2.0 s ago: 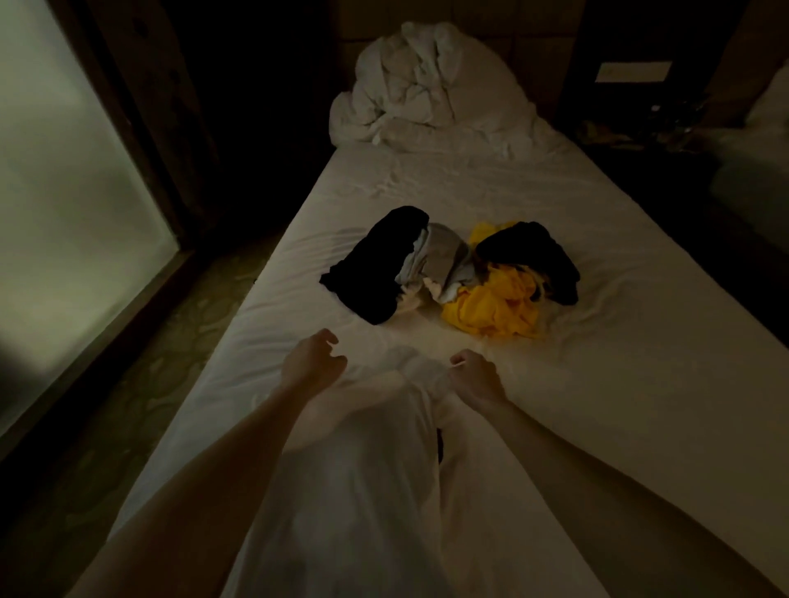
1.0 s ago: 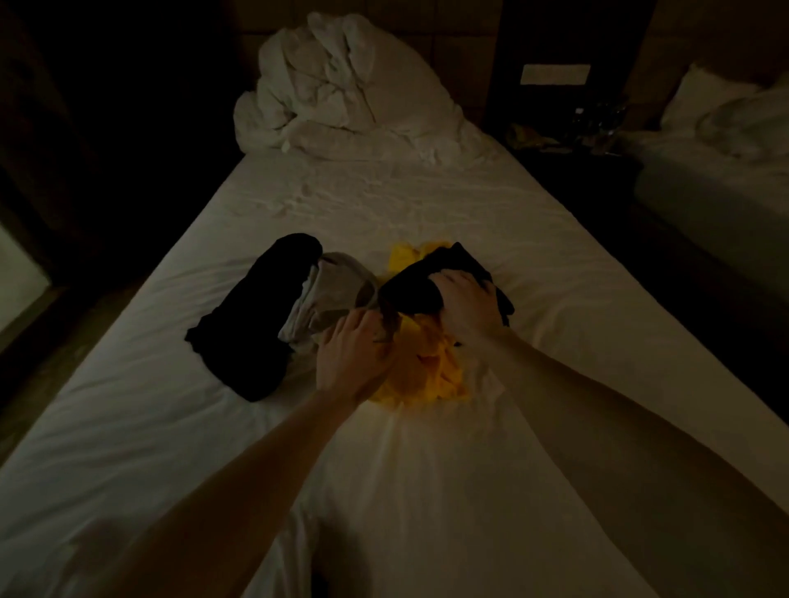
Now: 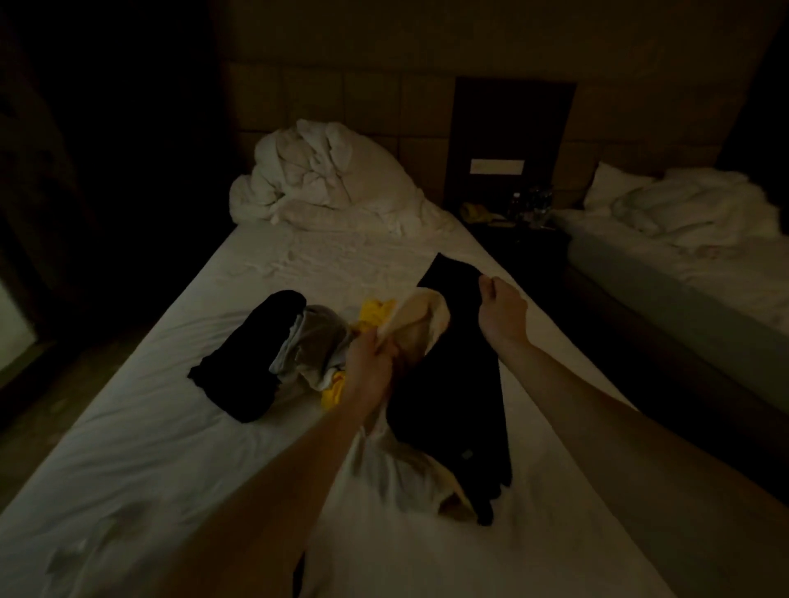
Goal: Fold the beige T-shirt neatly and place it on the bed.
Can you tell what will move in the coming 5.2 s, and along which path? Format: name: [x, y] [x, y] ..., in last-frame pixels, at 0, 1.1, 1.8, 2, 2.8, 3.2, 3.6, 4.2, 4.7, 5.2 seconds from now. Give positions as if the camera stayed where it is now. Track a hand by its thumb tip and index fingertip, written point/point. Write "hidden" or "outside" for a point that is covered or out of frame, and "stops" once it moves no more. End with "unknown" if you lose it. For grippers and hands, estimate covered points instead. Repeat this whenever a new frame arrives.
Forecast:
beige T-shirt: [409, 351] [365, 442] [379, 480] [373, 483] [371, 481] [374, 474] [359, 499] [387, 460] outside [412, 513]
black T-shirt: [454, 388] [430, 341] stops
left hand: [385, 347]/[387, 348] [313, 352]/[299, 342] [280, 368]/[294, 368] [291, 343]/[289, 368] [278, 392]/[270, 406] [281, 390]/[254, 407] [275, 355]/[283, 352] [176, 257]/[201, 266] unknown
right hand: [486, 275]/[482, 302] [363, 333]/[356, 342] [427, 351]/[436, 333] [426, 341]/[437, 345] [437, 308]/[441, 339] [454, 298]/[456, 324] [408, 379]/[396, 385] [533, 249]/[530, 237] unknown

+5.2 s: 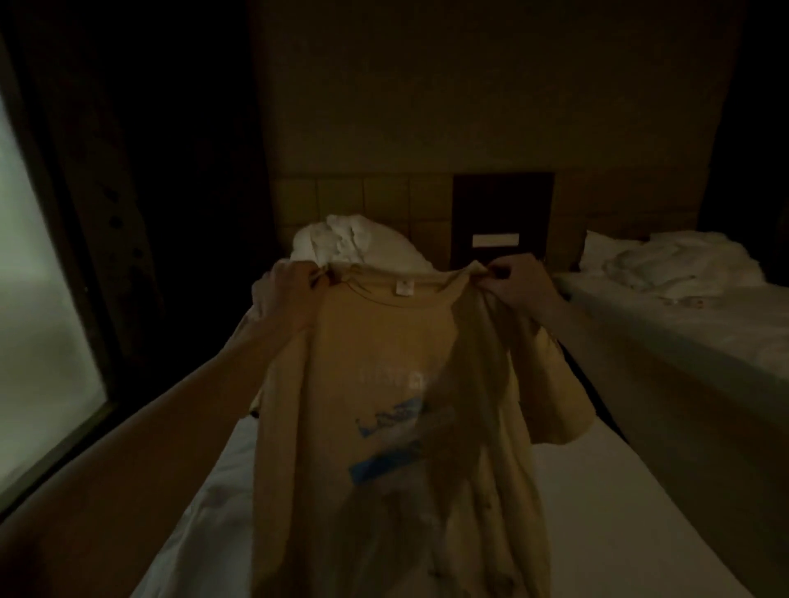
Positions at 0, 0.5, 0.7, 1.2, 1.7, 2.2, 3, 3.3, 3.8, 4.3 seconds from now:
beige T-shirt: [401, 438] [406, 500] [403, 504] [404, 518] [404, 503] [429, 501] [412, 549] [413, 552] stops
left hand: [323, 272]/[318, 286] [350, 383]/[347, 388] [363, 393]/[356, 406] [334, 448]/[331, 450] [332, 382]/[323, 401] [389, 374]/[397, 385] [369, 578]/[359, 555] outside/[366, 594] outside/[379, 592] outside
right hand: [470, 277]/[476, 281] [445, 383]/[449, 388] [441, 397]/[450, 402] [479, 451]/[481, 447] [475, 426]/[485, 434] [487, 410]/[486, 398] [472, 547]/[492, 538] outside outside/[483, 569] outside

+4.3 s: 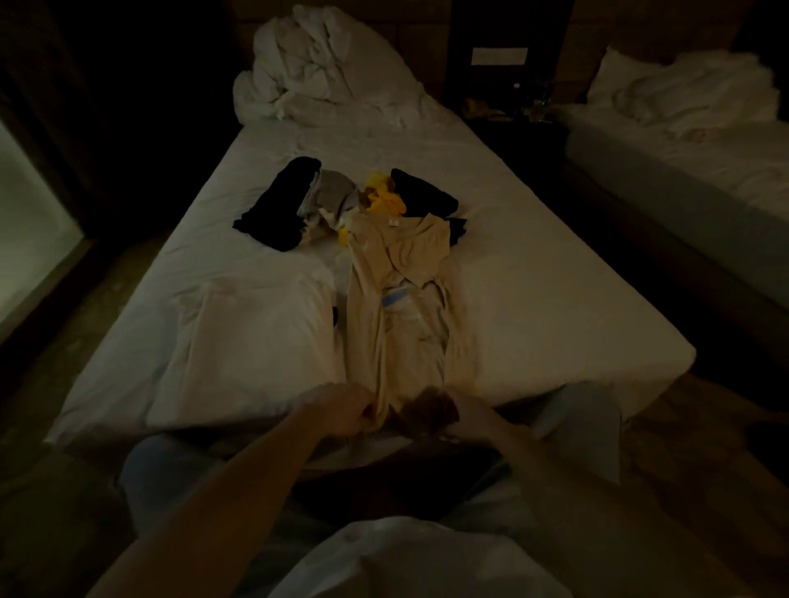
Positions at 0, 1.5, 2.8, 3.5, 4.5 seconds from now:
beige T-shirt: [403, 321] [406, 264] [400, 255] [347, 232] [256, 358]
left hand: [371, 426]/[369, 419] [384, 241]/[372, 255] [358, 200]/[360, 198] [258, 149]/[255, 162] [194, 269]/[192, 269]
right hand: [440, 426]/[439, 392] [453, 230]/[455, 243] [436, 212]/[432, 213] [394, 135]/[388, 143] [305, 269]/[314, 272]

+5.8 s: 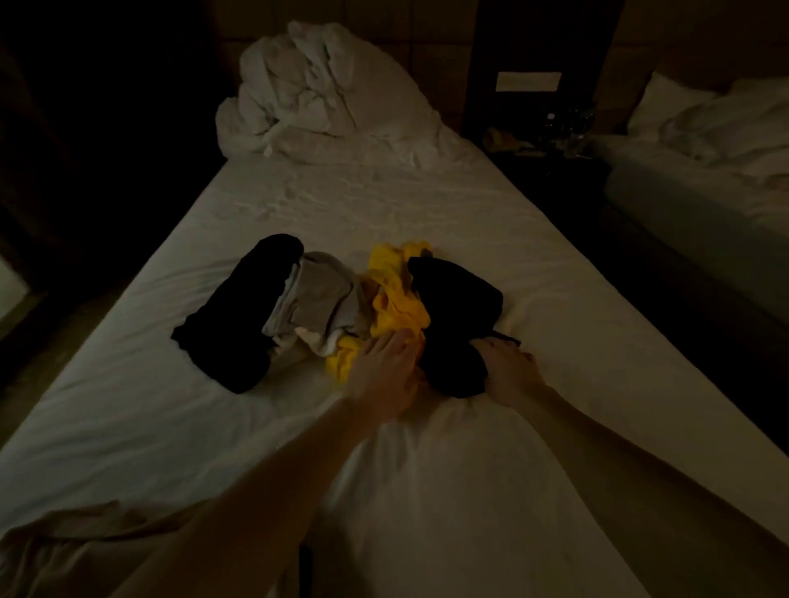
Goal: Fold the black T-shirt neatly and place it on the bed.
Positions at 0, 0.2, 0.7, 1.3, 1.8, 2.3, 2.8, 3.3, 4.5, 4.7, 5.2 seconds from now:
black T-shirt: [456, 321] [457, 318] [440, 374] [411, 380] [389, 369] [396, 327] [430, 285] [413, 341] [418, 456] [424, 460] [429, 468]
left hand: [416, 373]/[421, 341] [448, 390]/[452, 347] [426, 277]/[428, 265] [331, 410]/[359, 405] [225, 341]/[228, 334] outside unknown
right hand: [482, 374]/[471, 342] [488, 357]/[477, 343] [471, 308]/[499, 301] [634, 176]/[586, 188] [631, 292]/[649, 223] unknown

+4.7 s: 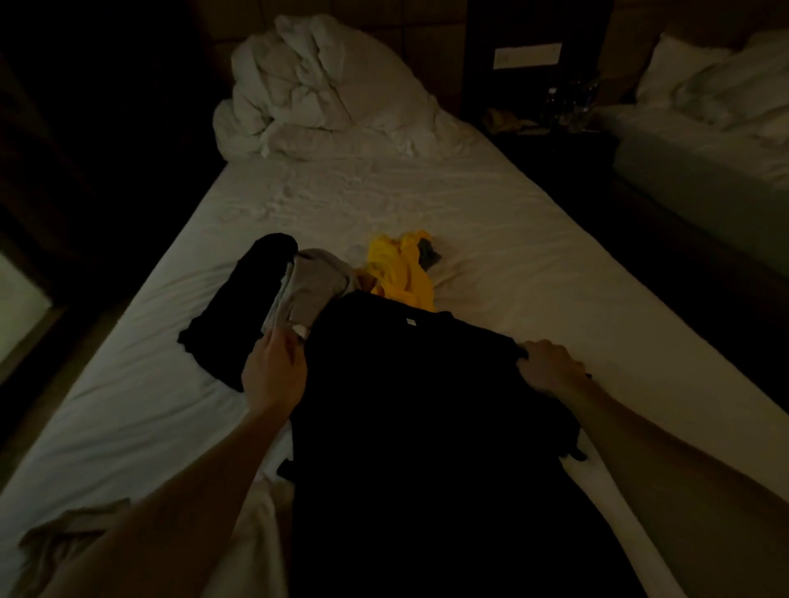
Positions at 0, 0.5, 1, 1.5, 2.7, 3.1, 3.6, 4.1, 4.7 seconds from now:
black T-shirt: [432, 450] [443, 466] [428, 479] [422, 481] outside outside outside outside outside
left hand: [292, 340]/[289, 343] [315, 381]/[316, 382] [252, 399]/[249, 380] [354, 333]/[349, 335] outside outside outside outside outside
right hand: [518, 355]/[521, 351] [553, 387]/[566, 389] [478, 333]/[497, 332] [474, 406]/[460, 395] outside outside outside outside outside

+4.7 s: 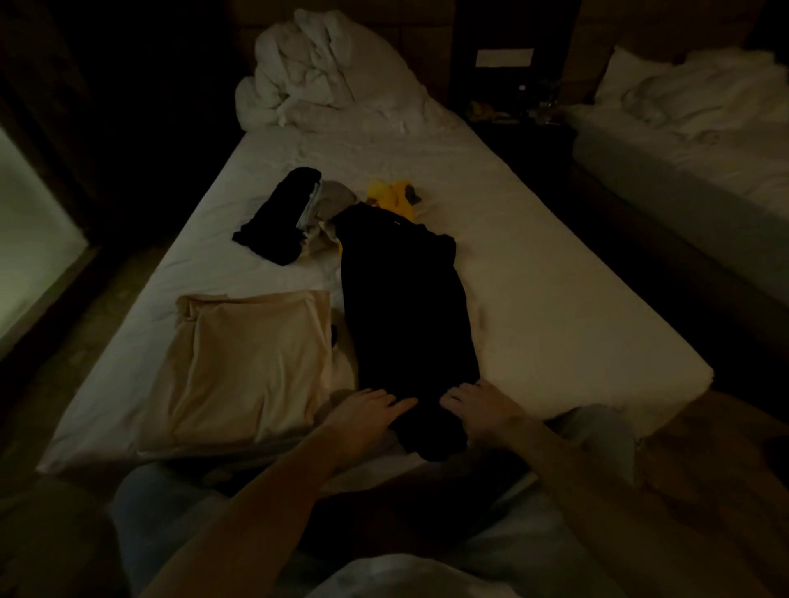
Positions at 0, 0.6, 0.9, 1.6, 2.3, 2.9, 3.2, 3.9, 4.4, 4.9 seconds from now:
black T-shirt: [407, 323] [406, 275] [402, 265] [399, 275] [404, 255] [404, 224] [358, 243] [234, 369] [252, 359] [254, 320]
left hand: [384, 420]/[414, 392] [378, 279]/[378, 286] [354, 237]/[360, 239] [356, 215]/[349, 223] [352, 193]/[355, 200] [315, 169]/[331, 172] [255, 143]/[268, 152] [146, 288]/[153, 288] [226, 282]/[228, 273] [264, 277]/[262, 266]
right hand: [460, 418]/[437, 396] [462, 275]/[459, 272] [446, 243]/[447, 245] [431, 224]/[434, 232] [445, 213]/[441, 206] [461, 156]/[461, 147] [434, 150]/[423, 130] [297, 282]/[281, 274] [270, 293]/[267, 273] [308, 282]/[313, 268]

